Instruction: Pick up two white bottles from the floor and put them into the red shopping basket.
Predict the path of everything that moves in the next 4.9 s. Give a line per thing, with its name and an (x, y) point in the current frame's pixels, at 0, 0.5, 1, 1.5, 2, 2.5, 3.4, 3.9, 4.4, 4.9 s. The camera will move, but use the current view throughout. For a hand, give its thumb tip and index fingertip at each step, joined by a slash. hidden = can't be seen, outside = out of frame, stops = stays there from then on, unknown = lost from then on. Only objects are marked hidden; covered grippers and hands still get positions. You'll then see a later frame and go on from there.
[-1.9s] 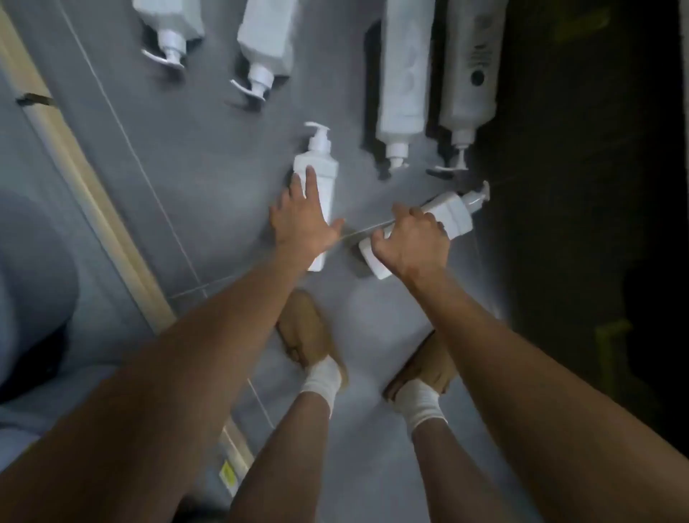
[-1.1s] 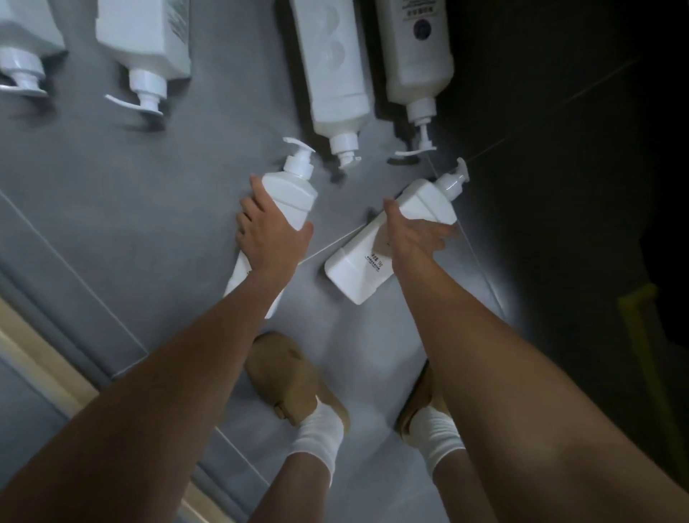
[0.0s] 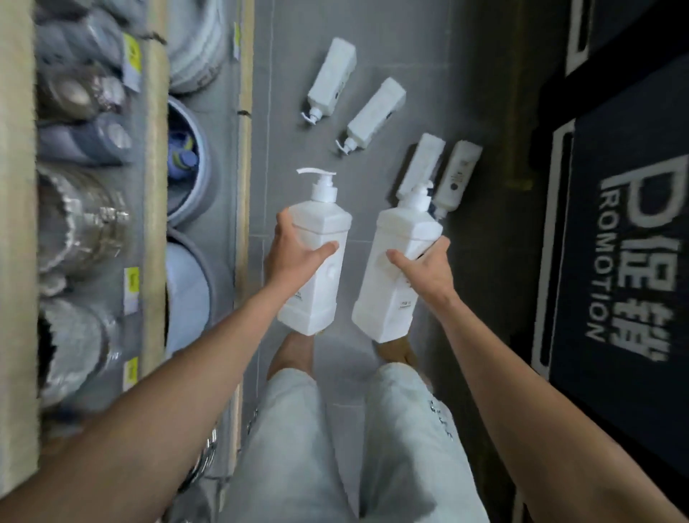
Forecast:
white pump bottle: (317, 259) outside outside outside outside outside outside outside outside outside
white pump bottle: (397, 266) (323, 431) outside outside outside outside outside outside outside outside
left hand: (337, 241)/(296, 214) (262, 497)/(191, 495) outside outside outside outside outside outside outside outside
right hand: (386, 250)/(423, 239) (289, 433)/(310, 353) outside outside outside outside outside outside outside outside

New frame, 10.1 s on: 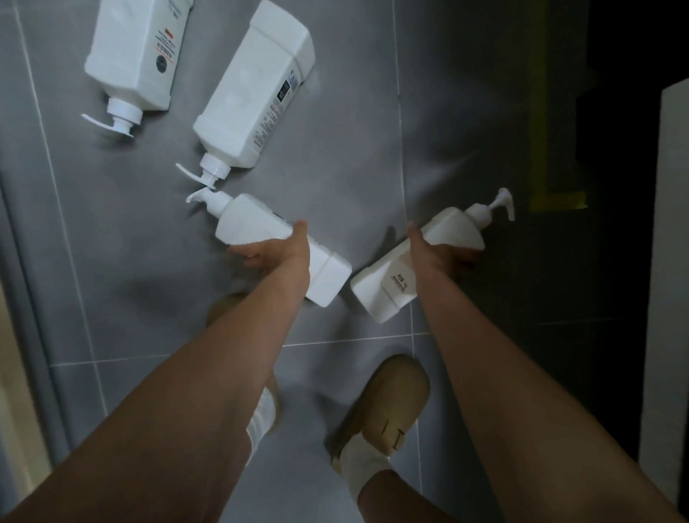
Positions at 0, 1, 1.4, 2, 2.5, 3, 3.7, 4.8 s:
white pump bottle: (278, 245) outside hidden hidden hidden hidden outside outside
white pump bottle: (424, 259) hidden hidden hidden hidden hidden outside outside

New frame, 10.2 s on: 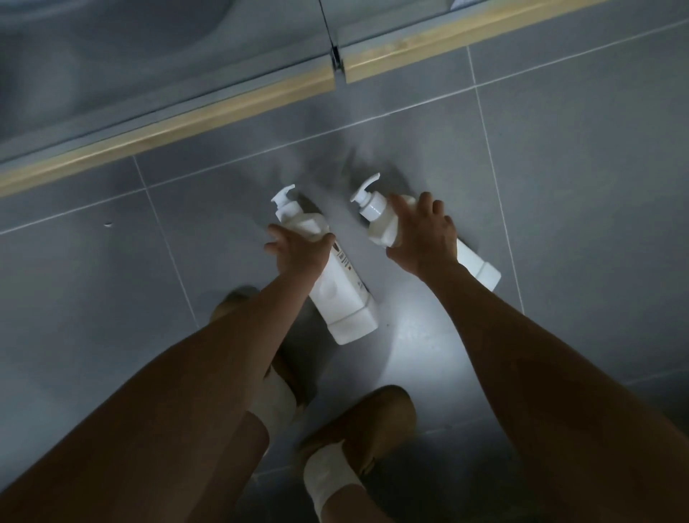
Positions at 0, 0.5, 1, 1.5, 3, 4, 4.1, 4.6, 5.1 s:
white pump bottle: (328, 273) (233, 327) hidden hidden hidden outside outside outside outside
white pump bottle: (428, 239) (390, 303) hidden hidden hidden outside outside outside outside
left hand: (332, 234)/(282, 229) (238, 292)/(172, 253) unknown
right hand: (391, 245)/(393, 195) (338, 293)/(363, 208) unknown

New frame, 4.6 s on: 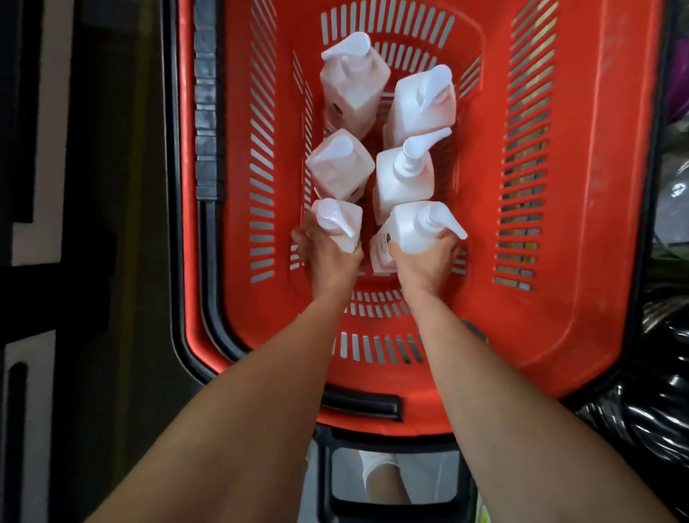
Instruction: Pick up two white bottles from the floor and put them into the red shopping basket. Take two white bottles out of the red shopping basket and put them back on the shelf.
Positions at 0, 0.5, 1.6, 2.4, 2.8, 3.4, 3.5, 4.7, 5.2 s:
white pump bottle: (353, 88) (353, 88) (353, 88) (353, 88) (359, 102) (355, 156) (348, 174) outside outside
white pump bottle: (421, 108) (421, 108) (421, 108) (421, 108) (421, 134) (437, 179) (437, 195) outside outside
white pump bottle: (340, 167) (340, 167) (340, 167) (340, 167) (361, 180) (364, 292) (359, 334) outside outside
white pump bottle: (404, 180) (404, 180) (404, 180) (404, 180) (404, 213) (419, 276) (420, 297) outside outside
white pump bottle: (336, 226) (350, 227) (346, 273) (346, 273) (346, 280) (350, 366) (348, 395) outside outside
white pump bottle: (409, 234) (401, 243) (401, 265) (401, 265) (401, 276) (423, 365) (425, 394) outside outside
red shopping basket: (398, 173) (398, 173) (398, 173) (398, 173) (391, 186) (404, 275) (403, 309) outside outside
left hand: (359, 243)/(310, 212) (356, 244)/(333, 213) (328, 179)/(297, 143) (244, 93)/(160, 12) (254, 109)/(164, 17) (157, 243)/outside (94, 323)/outside unknown
right hand: (391, 240)/(443, 227) (378, 255)/(429, 236) (477, 211)/(493, 206) (593, 127)/(683, 41) (582, 159)/(673, 78) outside outside unknown

